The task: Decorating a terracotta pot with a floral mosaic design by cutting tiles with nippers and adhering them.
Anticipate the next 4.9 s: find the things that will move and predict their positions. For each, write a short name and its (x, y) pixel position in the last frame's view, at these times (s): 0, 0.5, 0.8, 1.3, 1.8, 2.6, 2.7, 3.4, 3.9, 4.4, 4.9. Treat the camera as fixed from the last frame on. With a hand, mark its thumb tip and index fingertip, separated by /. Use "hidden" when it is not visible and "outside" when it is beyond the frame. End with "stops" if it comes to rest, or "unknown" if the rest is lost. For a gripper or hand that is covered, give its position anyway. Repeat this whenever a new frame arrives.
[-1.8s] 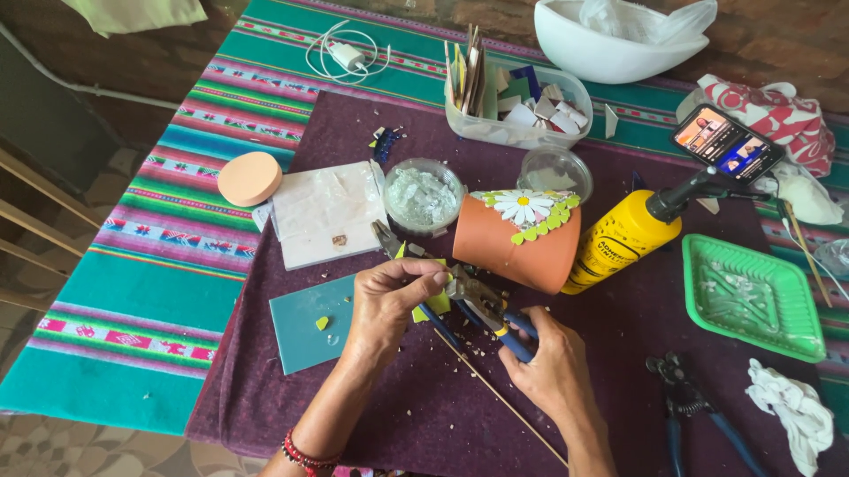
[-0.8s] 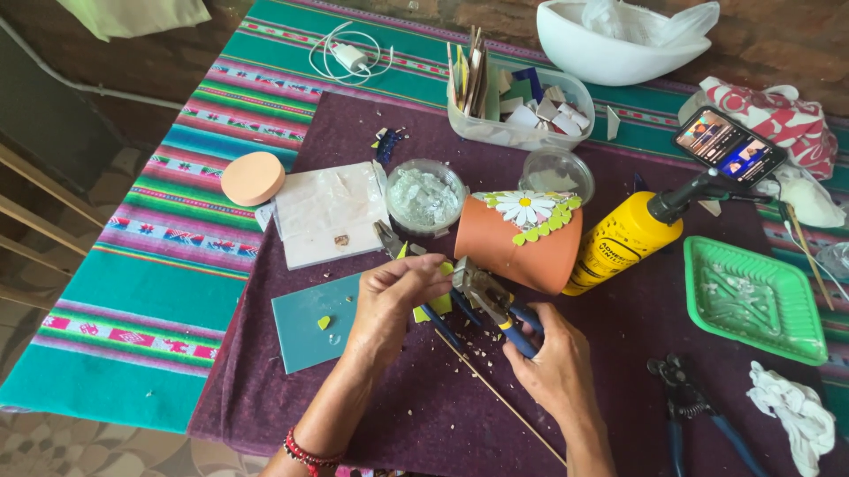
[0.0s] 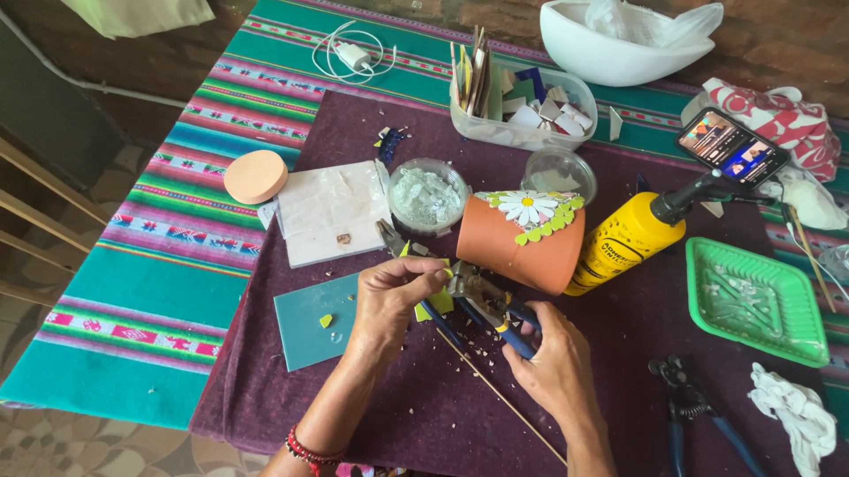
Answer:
blue and yellow handled tile nippers: (495, 310) (499, 315) (498, 314) (499, 311) (519, 310) (533, 305) (530, 304) (527, 306) stops
small lime green tile piece: (448, 273) (450, 276) (448, 276) (450, 277) (475, 271) (484, 262) (484, 262) (480, 261) (486, 267) stops
left hand: (445, 275)/(444, 268) (446, 277)/(447, 273) (444, 278)/(443, 273) (446, 279)/(445, 273) (472, 271)/(473, 266) (483, 263)/(476, 261) (479, 264)/(478, 254) (476, 264)/(478, 251) (479, 268)/(483, 260) stops
right hand: (512, 343)/(519, 316) (511, 343)/(526, 334) (513, 346)/(516, 330) (518, 344)/(521, 315) (532, 342)/(540, 328) (537, 338)/(552, 336) (538, 338)/(550, 332) (540, 340)/(549, 318) (535, 340)/(549, 321) (536, 342)/(549, 324) (534, 343)/(545, 327)

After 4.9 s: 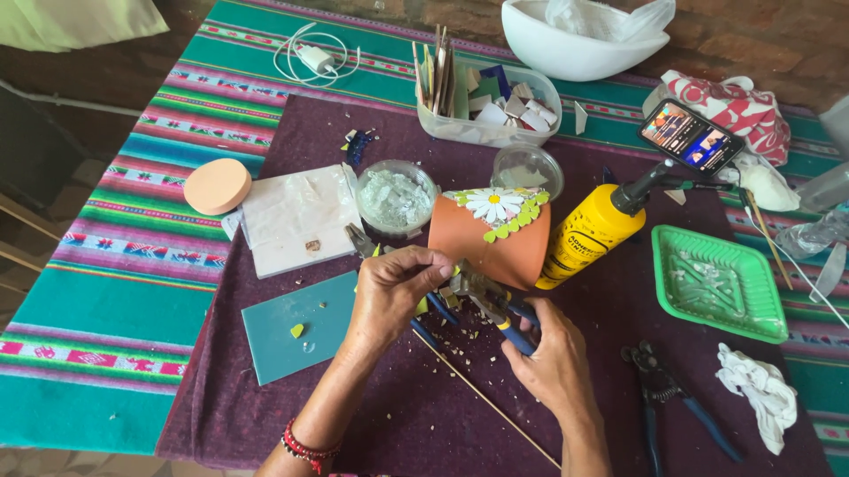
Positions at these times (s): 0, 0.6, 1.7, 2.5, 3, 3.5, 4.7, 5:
left hand: (450, 270)/(452, 265) (452, 273)/(452, 266) (449, 273)/(449, 266) (434, 261)/(450, 256) (446, 272)/(450, 256) stops

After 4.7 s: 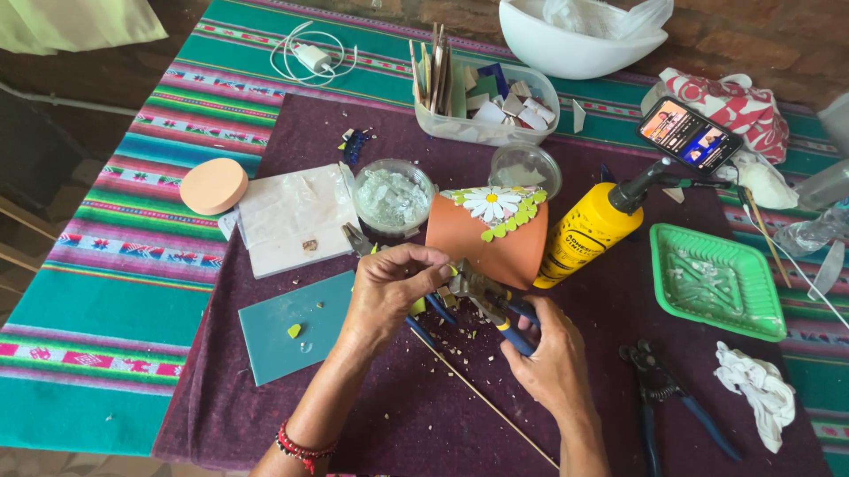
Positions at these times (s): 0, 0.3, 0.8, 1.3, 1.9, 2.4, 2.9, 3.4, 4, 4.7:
blue and yellow handled tile nippers: (496, 306) (496, 307) (496, 307) (498, 309) (500, 306) (500, 299) (496, 275) stops
small lime green tile piece: (452, 270) (452, 271) (451, 272) (450, 273) (450, 269) (448, 265) (430, 253) stops
left hand: (448, 271)/(447, 263) (447, 270)/(447, 263) (447, 271)/(446, 263) (445, 272)/(446, 265) (447, 271)/(452, 262) (444, 268)/(444, 261) (428, 256)/(426, 250) (423, 252)/(420, 243) (426, 255)/(426, 231) (432, 256)/(431, 246)
right hand: (508, 339)/(516, 315) (508, 338)/(518, 324) (509, 340)/(514, 322) (511, 340)/(516, 325) (513, 339)/(519, 312) (518, 338)/(529, 302) (521, 306)/(531, 271) (507, 296)/(523, 267) (520, 300)/(526, 284) (514, 300)/(530, 276)

